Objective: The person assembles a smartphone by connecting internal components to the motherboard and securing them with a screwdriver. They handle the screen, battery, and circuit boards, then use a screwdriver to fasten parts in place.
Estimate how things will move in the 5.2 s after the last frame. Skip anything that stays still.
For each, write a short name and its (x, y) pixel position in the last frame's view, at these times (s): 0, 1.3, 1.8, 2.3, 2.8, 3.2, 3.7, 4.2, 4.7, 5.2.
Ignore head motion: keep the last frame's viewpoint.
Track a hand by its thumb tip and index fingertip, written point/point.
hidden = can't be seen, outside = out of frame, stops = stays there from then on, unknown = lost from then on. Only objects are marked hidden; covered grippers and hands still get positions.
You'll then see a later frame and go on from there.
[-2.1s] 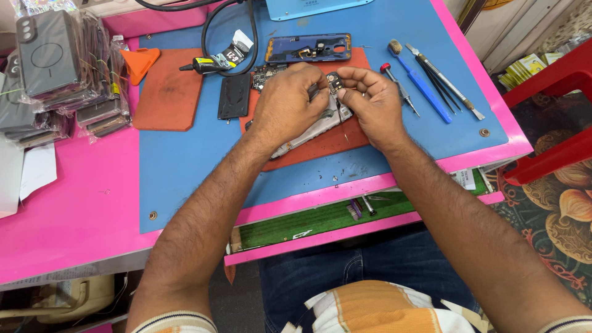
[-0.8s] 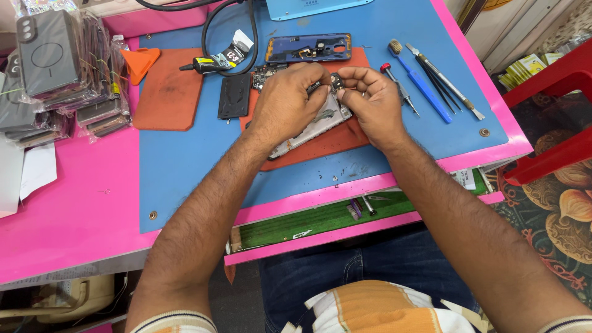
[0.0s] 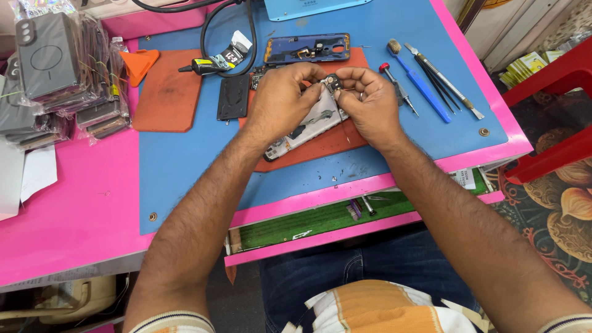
left hand: (322, 86)/(323, 76) (321, 82)/(318, 80) (326, 83)/(321, 87) (324, 85)/(323, 88) (324, 86)/(328, 85) (323, 84)/(309, 98) (320, 87)/(315, 92) (324, 89)/(321, 85) (314, 95)/(322, 87) (294, 103)/(299, 98)

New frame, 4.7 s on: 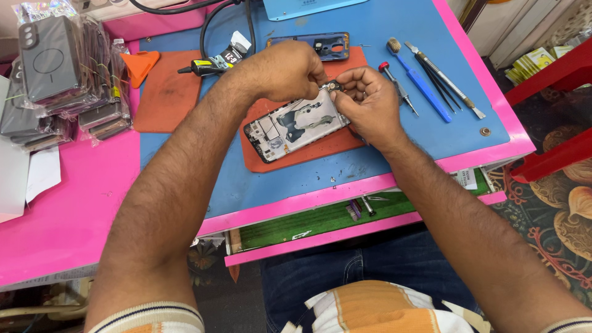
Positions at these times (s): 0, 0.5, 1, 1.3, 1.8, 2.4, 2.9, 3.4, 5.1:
opened smartphone screen and frame assembly: (297, 124) (298, 122) (299, 122) (298, 122) (297, 122) (296, 113) (289, 114) (286, 115) (290, 130)
left hand: (310, 95)/(318, 86) (290, 103)/(296, 98) (268, 114)/(275, 109) (260, 119)/(267, 112) (303, 103)/(300, 88) (299, 96)/(302, 88) (314, 89)/(307, 84) (317, 87)/(309, 83) (323, 150)/(324, 113)
right hand: (333, 92)/(339, 80) (334, 91)/(339, 79) (336, 91)/(342, 79) (335, 92)/(341, 78) (334, 92)/(339, 72) (333, 91)/(333, 72) (330, 90)/(335, 73) (334, 97)/(333, 75) (508, 82)/(521, 59)

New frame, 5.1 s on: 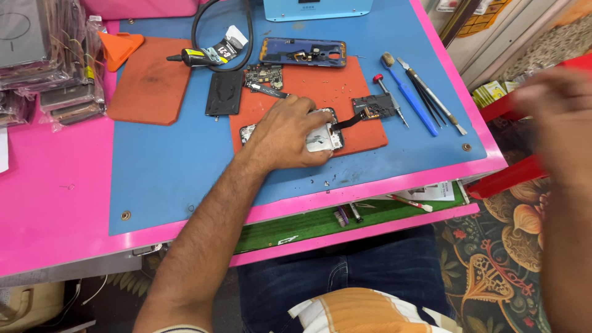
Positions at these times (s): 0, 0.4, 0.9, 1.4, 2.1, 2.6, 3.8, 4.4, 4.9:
opened smartphone screen and frame assembly: (294, 133) (290, 127) (295, 141) (293, 137) (290, 138) (292, 137) (302, 146) (309, 147) (309, 147)
left hand: (325, 155)/(329, 119) (325, 147)/(323, 109) (330, 161)/(334, 128) (329, 153)/(329, 120) (329, 154)/(328, 121) (328, 155)/(328, 121) (307, 114)/(304, 91) (253, 72)/(258, 57) (281, 66)/(289, 56)
right hand: (495, 109)/(507, 90) (377, 108)/(380, 86) (356, 84)/(356, 68) (326, 56)/(324, 45) (320, 30)/(320, 21) (371, 18)/(369, 8) (343, 160)/(346, 146) (347, 160)/(349, 147) (352, 157)/(355, 141)

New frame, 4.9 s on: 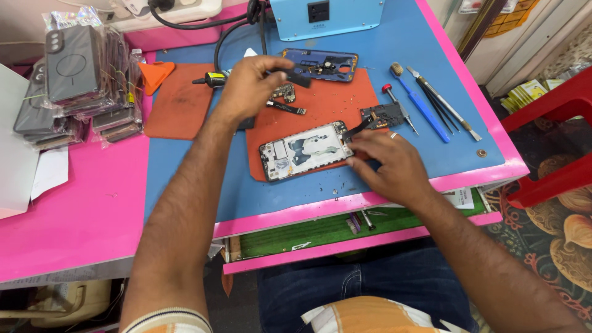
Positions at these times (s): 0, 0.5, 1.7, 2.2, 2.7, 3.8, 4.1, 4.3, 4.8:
small black speaker module with white label: (296, 78) (394, 113) (386, 116) (374, 127) (376, 130) (368, 140) (369, 142) (361, 139) hidden
black flex ribbon cable with silver connectors: (285, 107) (285, 107) (285, 107) (285, 107) (285, 107) (299, 89) (303, 83) (299, 94) (308, 99)
left hand: (284, 77)/(292, 67) (387, 106)/(400, 86) (334, 163)/(328, 128) (336, 163)/(333, 130) (338, 162)/(326, 124) (297, 104)/(299, 103) (299, 74)/(306, 61) (298, 74)/(304, 56) (305, 82)/(315, 63)
right hand: (353, 160)/(354, 145) (397, 123)/(394, 113) (384, 121)/(386, 113) (376, 136)/(383, 116) (378, 132)/(380, 125) (382, 137)/(385, 131) (381, 138)/(384, 130) (353, 160)/(359, 129) (329, 180)/(329, 153)

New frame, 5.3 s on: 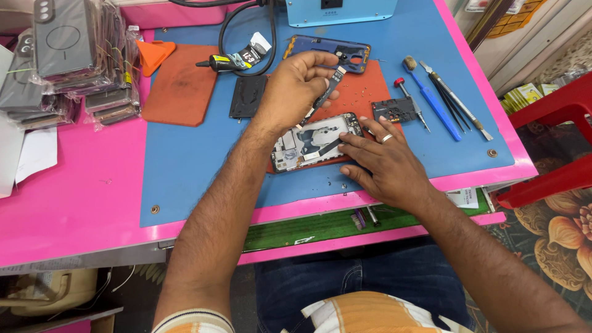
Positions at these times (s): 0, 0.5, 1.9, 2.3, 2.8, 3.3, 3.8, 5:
black flex ribbon cable with silver connectors: (324, 94) (345, 120) (334, 116) (332, 117) (337, 116) (336, 116) (330, 118) hidden
left hand: (324, 81)/(335, 61) (346, 111)/(352, 102) (343, 124)/(342, 113) (334, 123)/(333, 119) (336, 124)/(333, 122) (336, 123)/(335, 123) (336, 121)/(333, 118) (344, 155)/(337, 107)
right hand: (341, 173)/(341, 148) (342, 171)/(341, 148) (354, 116)/(359, 110) (353, 121)/(355, 112) (360, 117)/(352, 113) (365, 117)/(347, 117) (360, 121)/(346, 119) (381, 114)/(382, 113)

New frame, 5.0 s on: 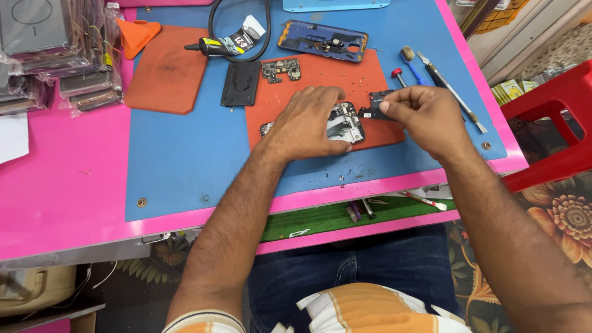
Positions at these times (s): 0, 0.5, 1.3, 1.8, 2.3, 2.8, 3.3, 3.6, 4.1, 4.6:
small black speaker module with white label: (376, 114) (355, 104) (350, 113) (353, 113) (352, 112) (348, 105) (356, 98) (355, 112) (351, 103) (353, 107)
left hand: (346, 147)/(339, 97) (345, 141)/(336, 83) (351, 139)/(346, 79) (358, 135)/(348, 83) (359, 138)/(347, 75) (352, 136)/(342, 83) (347, 138)/(341, 82) (350, 131)/(344, 80) (351, 132)/(344, 76) (347, 135)/(343, 82)
right hand: (384, 105)/(384, 104) (364, 95)/(364, 94) (345, 103)/(351, 99) (339, 108)/(348, 96) (337, 105)/(346, 96) (346, 106)/(351, 96) (362, 91)/(365, 89) (342, 105)/(346, 98) (355, 104)/(358, 94) (355, 99)/(357, 91)

